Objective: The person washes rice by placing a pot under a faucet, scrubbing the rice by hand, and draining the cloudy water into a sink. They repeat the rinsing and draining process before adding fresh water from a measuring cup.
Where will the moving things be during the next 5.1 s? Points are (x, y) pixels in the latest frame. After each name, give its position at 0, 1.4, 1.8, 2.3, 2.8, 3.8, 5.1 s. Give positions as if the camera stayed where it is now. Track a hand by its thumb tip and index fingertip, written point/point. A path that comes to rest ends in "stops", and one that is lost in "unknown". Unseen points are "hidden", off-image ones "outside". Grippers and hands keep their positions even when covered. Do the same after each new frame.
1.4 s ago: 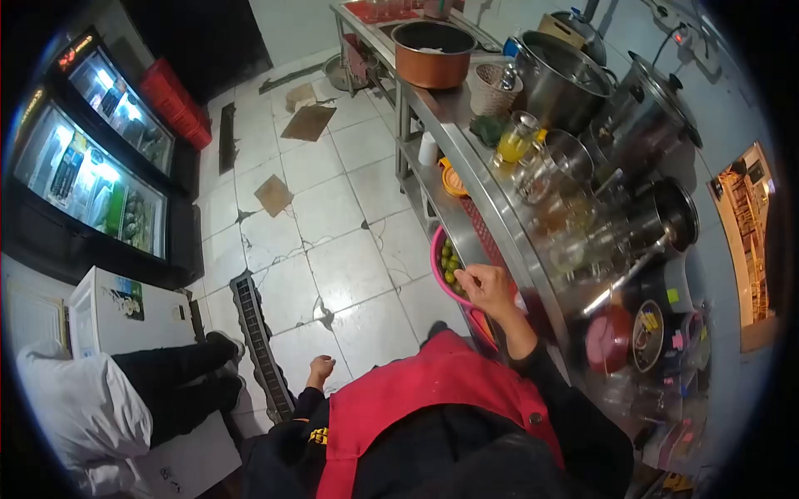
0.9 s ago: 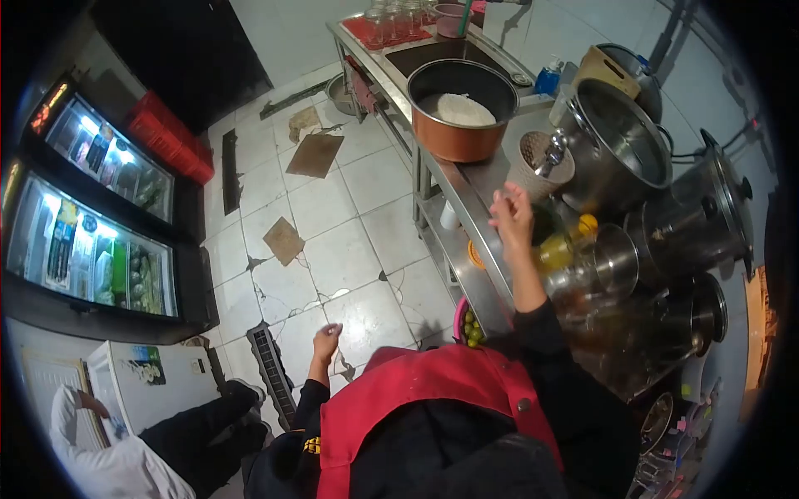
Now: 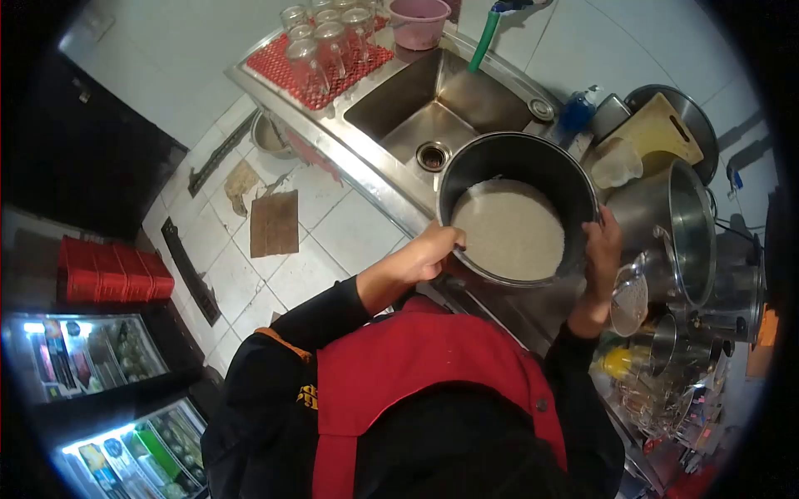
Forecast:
orange pot of rice with dark interior: (518, 210) (456, 156) (452, 150) stops
left hand: (468, 240)/(474, 231) (421, 149)/(420, 141) (416, 139)/(418, 135) (439, 136)/(431, 131) (442, 136)/(436, 144) (448, 145)/(438, 157) (442, 130)/(437, 146)
right hand: (590, 223)/(592, 204) outside (477, 122)/(477, 124) (453, 145)/(460, 143) (443, 173)/(447, 181) (450, 158)/(450, 165) (430, 159)/(444, 151)

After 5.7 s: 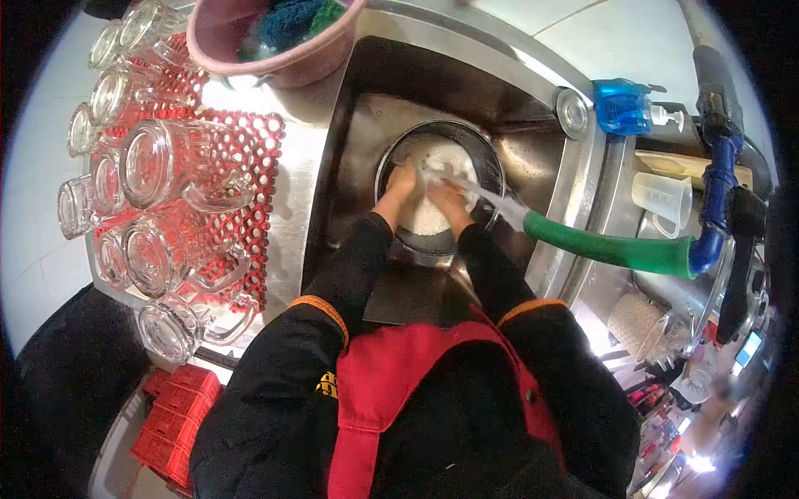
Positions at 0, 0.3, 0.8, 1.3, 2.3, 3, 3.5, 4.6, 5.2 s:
left hand: (414, 156)/(407, 168) (417, 161)/(403, 173) (423, 164)/(407, 169) (411, 166)/(404, 178) (422, 186)/(407, 182) (415, 167)/(408, 172) (409, 163)/(403, 168) (468, 142)/(485, 161) (435, 136)/(463, 157)
right hand: (424, 183)/(439, 163) (429, 180)/(433, 168) (428, 178)/(418, 176) (426, 163)/(425, 157) (443, 173)/(441, 171) (425, 174)/(430, 166) (432, 171)/(444, 163) (466, 140)/(441, 142) (465, 162)/(449, 162)

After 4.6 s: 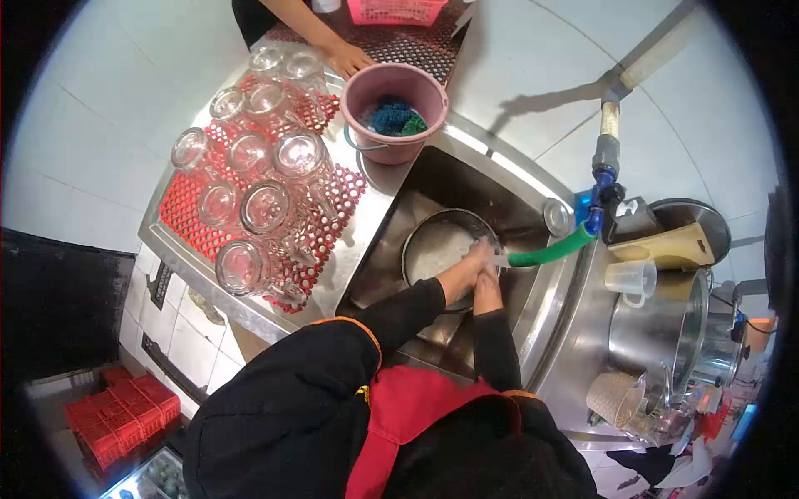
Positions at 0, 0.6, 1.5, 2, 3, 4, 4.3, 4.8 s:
left hand: (479, 236)/(489, 253) (458, 225)/(474, 243) (478, 246)/(472, 253) (488, 246)/(484, 247) (414, 240)/(413, 221) (423, 235)/(414, 238) (418, 243)/(415, 236) (417, 241)/(415, 236)
right hand: (479, 229)/(461, 230) (476, 239)/(465, 240) (614, 228)/(610, 186) (595, 229)/(604, 188) (440, 246)/(441, 238) (416, 258)/(423, 249) (450, 260)/(450, 256) (427, 254)/(422, 256)

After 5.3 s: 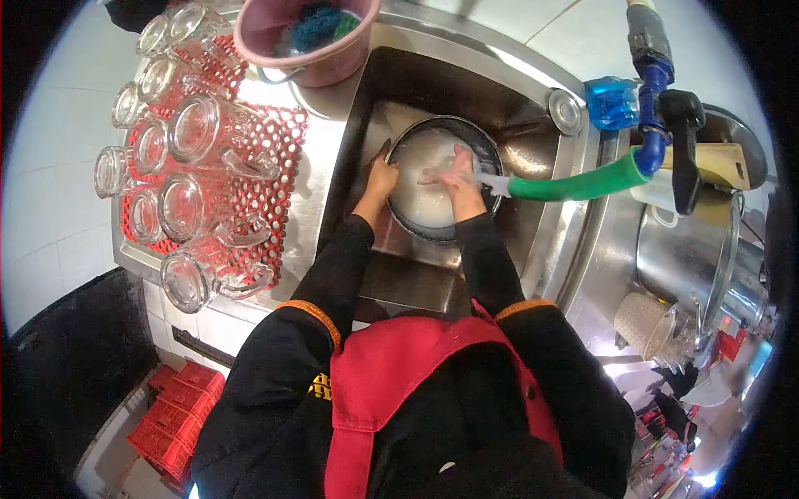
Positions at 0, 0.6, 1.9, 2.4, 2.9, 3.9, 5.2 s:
orange pot of rice with dark interior: (444, 178) (443, 177) (447, 252) (402, 345) (394, 359) (401, 363) (403, 347)
left hand: (395, 168)/(389, 149) (399, 196)/(393, 183) (333, 271)/(330, 248) (307, 414)/(296, 384) (322, 440)/(298, 415) (353, 458)/(339, 442) (385, 446)/(379, 421)
right hand: (458, 147)/(442, 154) (453, 168)/(461, 160) (538, 220)/(543, 201) (504, 252)/(490, 254) (487, 263)/(475, 258) (475, 269)/(459, 246) (464, 249)/(449, 236)

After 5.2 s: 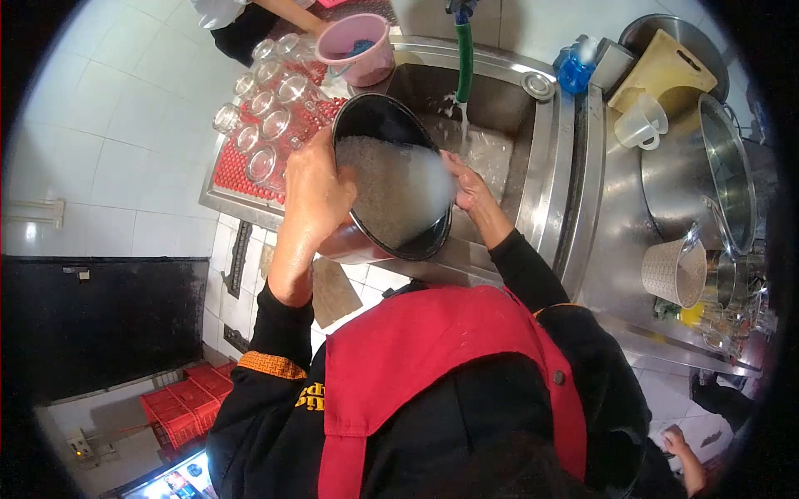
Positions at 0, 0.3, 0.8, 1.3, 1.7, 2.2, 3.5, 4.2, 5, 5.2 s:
orange pot of rice with dark interior: (385, 180) (384, 181) (386, 182) (383, 183) (386, 181) (407, 164) (501, 125) (500, 118) (495, 114) (494, 115)
left hand: (339, 169)/(337, 130) (343, 169)/(342, 131) (354, 167)/(355, 126) (350, 168)/(353, 123) (357, 163)/(362, 123) (350, 144)/(348, 119) (439, 120)/(444, 111) (441, 114)/(447, 104) stops
right hand: (445, 153)/(438, 151) (445, 154)/(438, 151) (443, 157)/(437, 154) (440, 167)/(436, 157) (441, 163)/(436, 157) (472, 140)/(467, 139) (562, 103)/(570, 100) (478, 134)/(482, 113) (473, 167)/(464, 142) (487, 139)/(490, 108)

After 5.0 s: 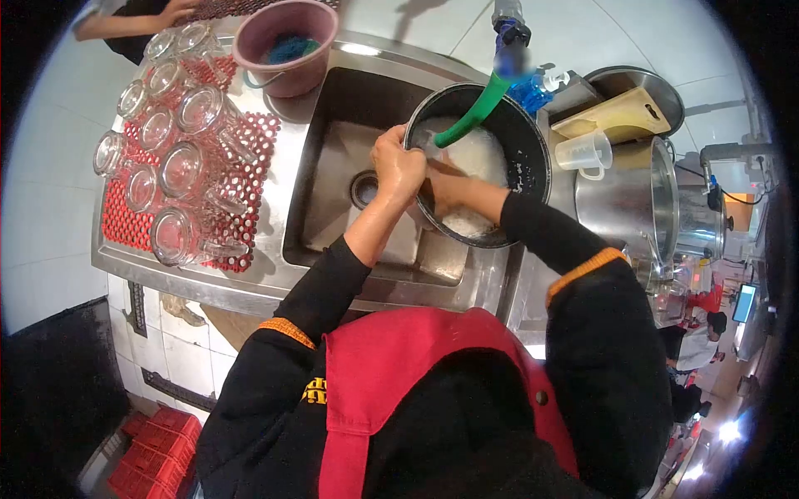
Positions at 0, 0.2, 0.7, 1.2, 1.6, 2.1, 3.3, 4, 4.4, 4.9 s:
right hand: (425, 205)/(413, 174) (445, 176)/(444, 135) (445, 181)/(436, 140) (449, 173)/(451, 147) (417, 138)/(412, 146) (479, 160)/(491, 161) (501, 206)/(503, 216) (417, 132)/(413, 134) (433, 142)/(428, 141) (535, 149)/(543, 139)

